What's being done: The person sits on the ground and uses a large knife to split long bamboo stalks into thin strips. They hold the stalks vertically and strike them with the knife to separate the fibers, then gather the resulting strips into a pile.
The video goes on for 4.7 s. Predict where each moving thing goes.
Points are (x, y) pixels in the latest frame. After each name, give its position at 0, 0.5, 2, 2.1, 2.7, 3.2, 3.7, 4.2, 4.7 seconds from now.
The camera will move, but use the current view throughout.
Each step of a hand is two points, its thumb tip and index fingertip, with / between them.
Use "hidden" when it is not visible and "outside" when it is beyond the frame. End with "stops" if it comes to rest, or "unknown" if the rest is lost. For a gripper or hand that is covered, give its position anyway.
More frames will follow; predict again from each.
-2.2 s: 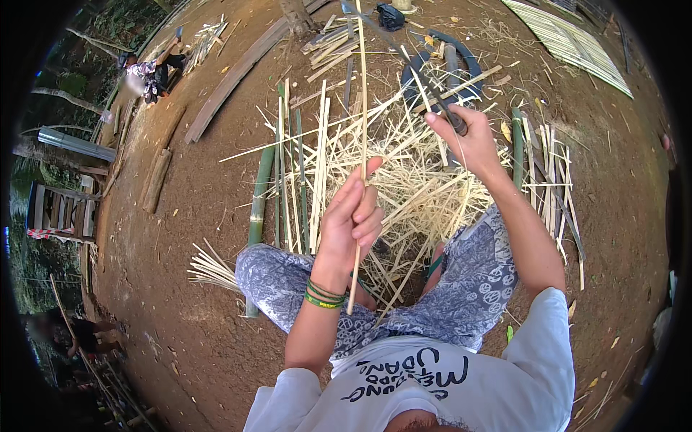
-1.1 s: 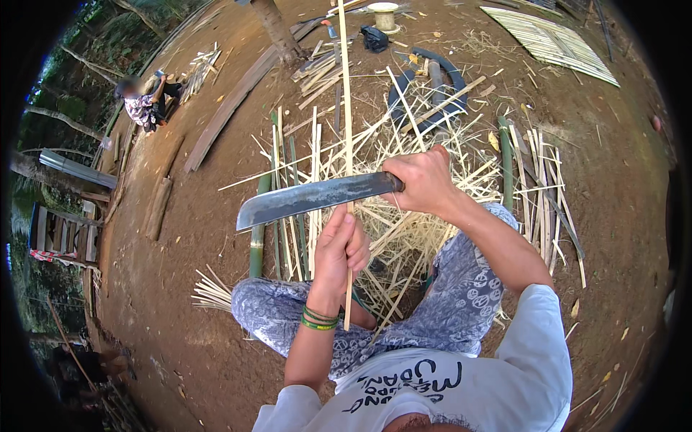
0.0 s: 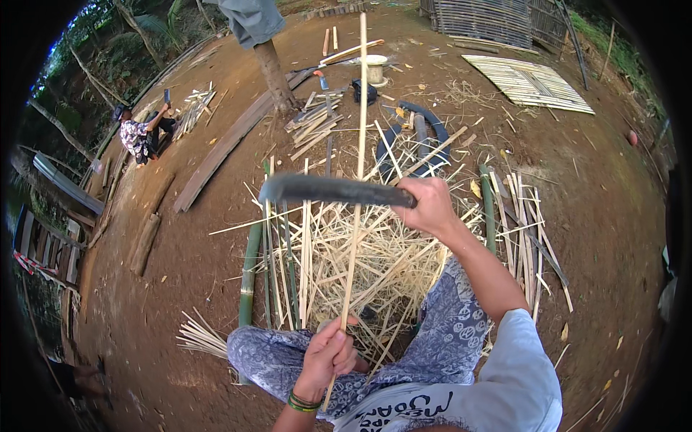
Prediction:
large dark machete: (337, 190) (405, 105) (360, 155) (336, 205) (395, 92) (401, 117) (357, 172) (316, 253) (322, 244)
long thin bamboo strip: (357, 214) (374, 232) (357, 227) (354, 224) (369, 243) (358, 275) (309, 234) (349, 223) (349, 220)
left hand: (339, 331)/(356, 320) (336, 363)/(353, 349) (307, 293)/(361, 265) (324, 284)/(356, 260) (343, 360)/(345, 331) (333, 368)/(337, 344) (317, 299)/(317, 274) (321, 281)/(351, 258) (353, 309)/(347, 276)
right hand: (397, 201)/(400, 197) (432, 151)/(432, 146) (416, 188)/(421, 188) (407, 220)/(406, 216) (442, 124)/(445, 122) (437, 139)/(440, 136) (400, 207)/(401, 206) (381, 260)/(391, 259) (392, 237)/(398, 238)

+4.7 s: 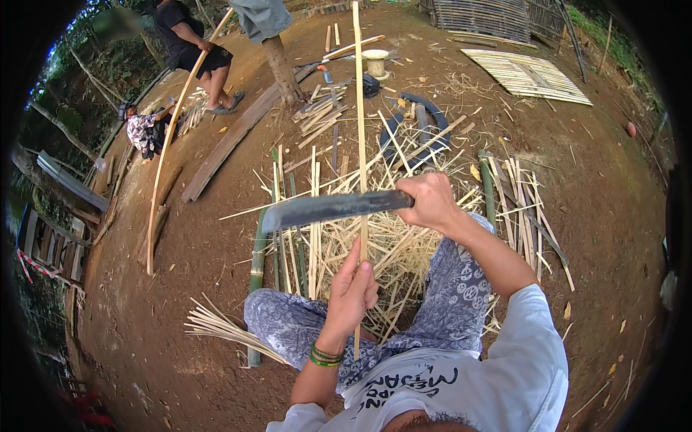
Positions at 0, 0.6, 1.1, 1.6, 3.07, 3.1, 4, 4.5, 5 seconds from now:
large dark machete: (337, 206) (407, 80) (380, 138) (336, 207) (436, 47) (430, 48) (352, 206) (349, 200) (359, 173)
long thin bamboo strip: (362, 181) (391, 187) (376, 188) (381, 185) (398, 222) (400, 223) (399, 201) (397, 193) (386, 214)
left hand: (367, 263)/(360, 235) (372, 286)/(369, 259) (366, 229)/(375, 206) (359, 225)/(385, 211) (369, 308)/(370, 282) (372, 306)/(374, 280) (362, 200)/(398, 191) (368, 210)/(396, 198) (382, 246)/(378, 216)
right hand: (400, 199)/(406, 200) (403, 153)/(401, 161) (393, 181)/(411, 185) (386, 227)/(414, 214) (441, 99)/(443, 119) (433, 105)/(438, 124) (396, 229)/(416, 192) (396, 223)/(415, 174) (405, 196)/(430, 188)

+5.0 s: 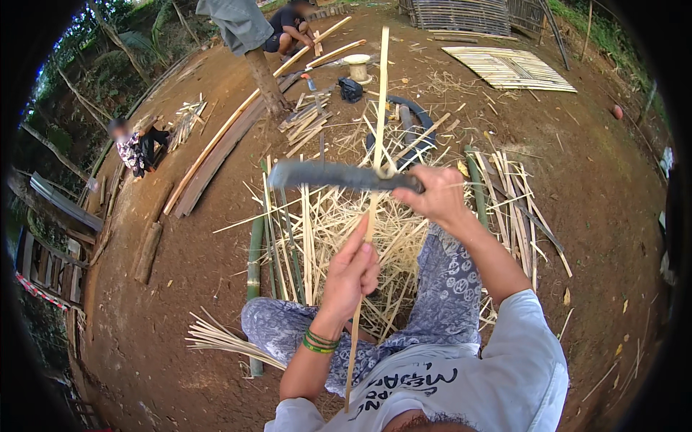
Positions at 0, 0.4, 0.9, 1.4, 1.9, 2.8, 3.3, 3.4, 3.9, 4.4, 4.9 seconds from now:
large dark machete: (344, 176) (350, 155) (390, 122) (423, 160) (412, 159) (396, 165) (443, 103) (429, 134) (446, 139) (371, 248) (365, 256)
long thin bamboo strip: (372, 214) (377, 209) (369, 234) (383, 262) (400, 248) (402, 243) (392, 267) (394, 260) (389, 264) (396, 261) (391, 258)
left hand: (370, 245)/(366, 217) (372, 238)/(371, 214) (353, 278)/(356, 250) (373, 287)/(377, 263) (394, 268)/(399, 250) (390, 281)/(391, 258) (372, 312)/(375, 291) (375, 307)/(378, 286) (382, 285)/(389, 270) (392, 258)/(397, 241) (387, 268)/(395, 261)
right hand: (390, 195)/(415, 185) (400, 170)/(423, 165) (434, 133)/(453, 128) (454, 169)/(471, 161) (443, 184)/(461, 184) (440, 190)/(455, 168) (468, 137)/(475, 154) (459, 158)/(470, 168) (470, 186)/(467, 203) (406, 268)/(426, 267) (400, 272)/(423, 266)

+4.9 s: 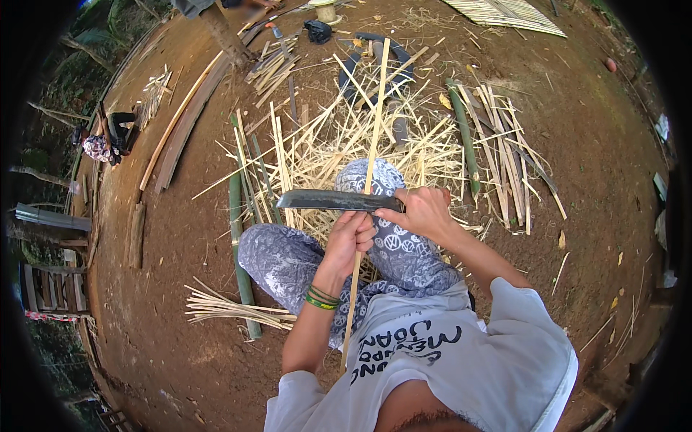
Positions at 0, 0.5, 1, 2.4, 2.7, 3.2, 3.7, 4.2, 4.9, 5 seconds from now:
large dark machete: (338, 201) (355, 167) (345, 178) (349, 195) (346, 190) (343, 202) (344, 201) (348, 202) (364, 190) (368, 188)
long thin bamboo strip: (367, 200) (368, 201) (368, 201) (373, 202) (376, 202) (373, 199) (372, 204) (367, 236) (361, 266) (363, 265)
left hand: (363, 211)/(372, 203) (364, 209)/(370, 193) (366, 204)/(376, 197) (373, 203)/(374, 217) (376, 203)/(379, 222) (373, 208)/(374, 227) (370, 224)/(379, 234) (361, 269)/(370, 275) (346, 325)/(354, 328) (347, 325)/(355, 328)
right hand: (378, 215)/(404, 207) (394, 189)/(414, 192) (382, 200)/(407, 196) (387, 207)/(418, 201) (383, 205)/(409, 198) (383, 212)/(409, 204) (382, 212)/(409, 201) (385, 220)/(409, 208) (403, 200)/(425, 185) (407, 196)/(429, 179)

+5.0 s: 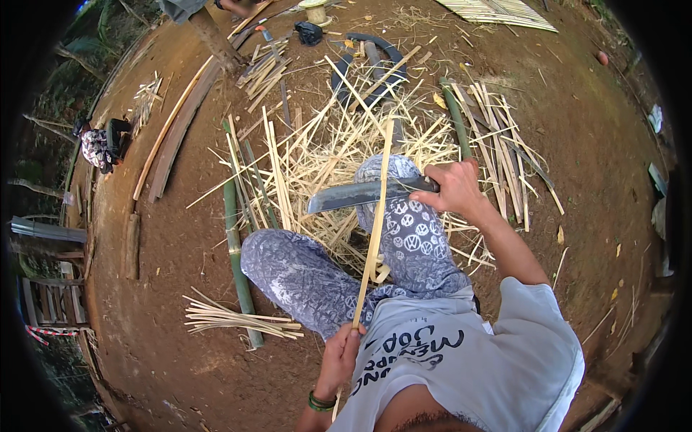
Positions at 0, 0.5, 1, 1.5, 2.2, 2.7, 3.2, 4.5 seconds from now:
large dark machete: (370, 192) (349, 163) (362, 107) (456, 37) (341, 205) (338, 204) (341, 202) (481, 53)
long thin bamboo strip: (368, 270) (364, 219) (375, 233) (357, 241) (367, 212) (366, 219) (369, 219) (364, 292)
left hand: (355, 331)/(363, 334) (370, 231)/(373, 209) (377, 228)/(394, 222) (358, 236)/(375, 230) (367, 205)/(370, 186) (367, 210)/(369, 190) (368, 216)/(379, 208) (357, 307)/(358, 283)
right hand: (409, 199)/(430, 181) (398, 174)/(425, 163) (402, 132)/(429, 135) (474, 63)/(481, 84) (385, 215)/(409, 207) (380, 216)/(404, 207) (382, 214)/(407, 207) (494, 89)/(497, 113)

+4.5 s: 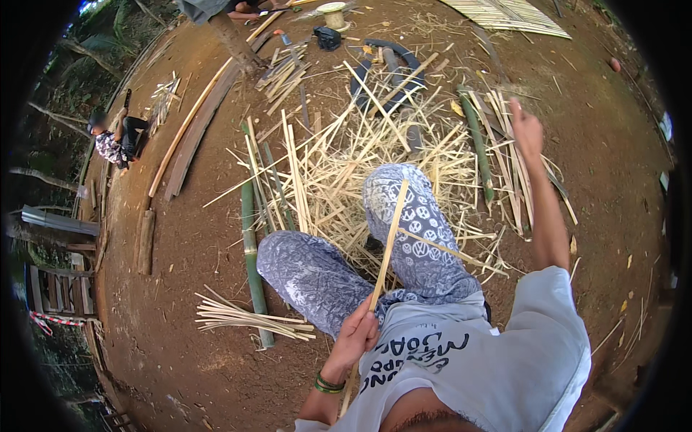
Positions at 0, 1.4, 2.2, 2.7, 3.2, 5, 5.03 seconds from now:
large dark machete: (495, 63) (378, 189) (420, 130) (362, 215) (358, 224) (363, 208) (364, 209)
long thin bamboo strip: (376, 297) (388, 250) (372, 255) (377, 239) (376, 242) (376, 268) (377, 268)
left hand: (368, 311)/(371, 288) (389, 253)/(388, 231) (371, 262)/(371, 241) (375, 246)/(374, 224) (375, 244)/(379, 226) (376, 278)/(378, 257) (376, 280)/(377, 259)
right hand: (508, 99)/(511, 123) (413, 202)/(439, 192) (440, 152)/(446, 175) (405, 224)/(426, 214) (399, 231)/(422, 216) (404, 220)/(424, 210) (404, 220)/(424, 210)

